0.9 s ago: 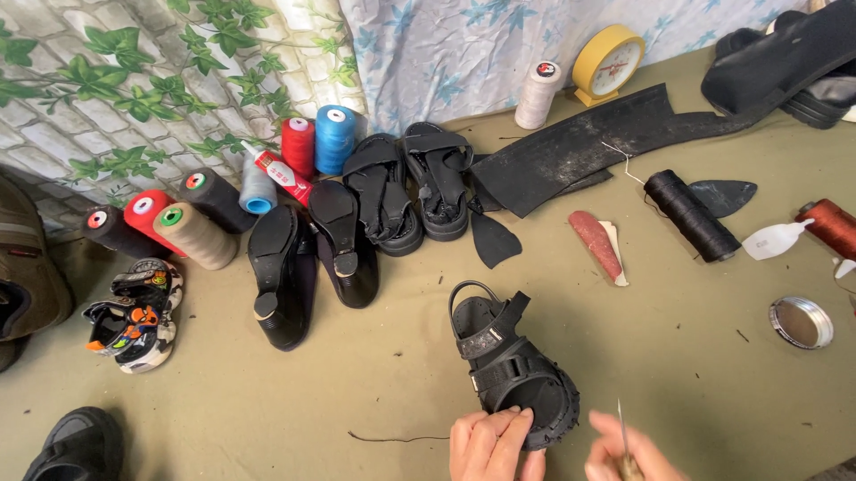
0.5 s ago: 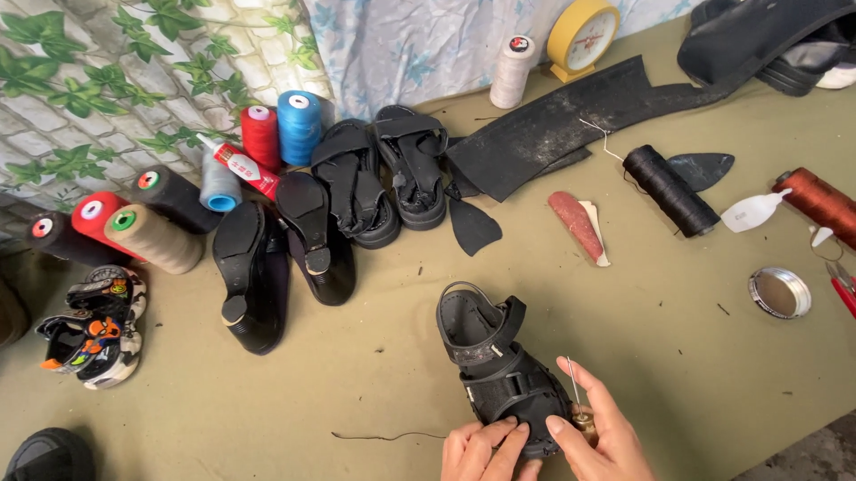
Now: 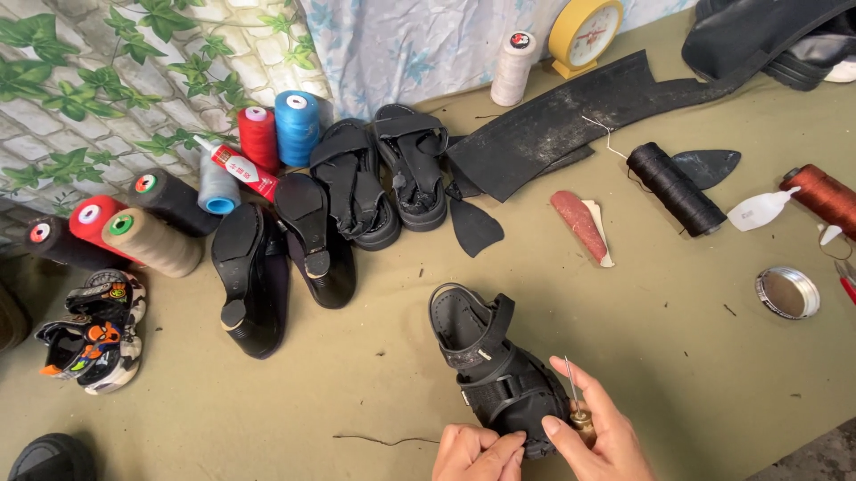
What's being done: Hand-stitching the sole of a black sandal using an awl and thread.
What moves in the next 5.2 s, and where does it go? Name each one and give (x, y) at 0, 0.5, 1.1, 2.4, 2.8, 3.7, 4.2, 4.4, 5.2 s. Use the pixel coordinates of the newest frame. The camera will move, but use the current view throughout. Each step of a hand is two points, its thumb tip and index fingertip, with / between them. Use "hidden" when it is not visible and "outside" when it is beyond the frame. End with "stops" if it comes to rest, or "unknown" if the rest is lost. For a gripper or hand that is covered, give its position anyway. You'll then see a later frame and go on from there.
black strappy sandal: (496, 373) (460, 361) (454, 361) (457, 361) (459, 358) (450, 360) (443, 388) (448, 389) (451, 391)
stitching awl: (580, 416) (545, 406) (543, 416) (543, 422) (549, 423) (548, 428) (539, 423) stops
left hand: (516, 433)/(524, 434) (478, 429)/(489, 435) (470, 441)/(475, 444) (462, 458)/(473, 456) (468, 460)/(481, 479) (477, 461)/outside (473, 460)/(481, 447) (496, 458)/(491, 440) (498, 458)/(497, 454)
right hand: (554, 424)/(555, 363) (520, 414)/(516, 362) (516, 428)/(514, 372) (517, 434)/(527, 359) (522, 434)/(530, 364) (518, 434)/(527, 374) (512, 433)/(514, 370) (511, 435)/(514, 375) (514, 431)/(502, 384)

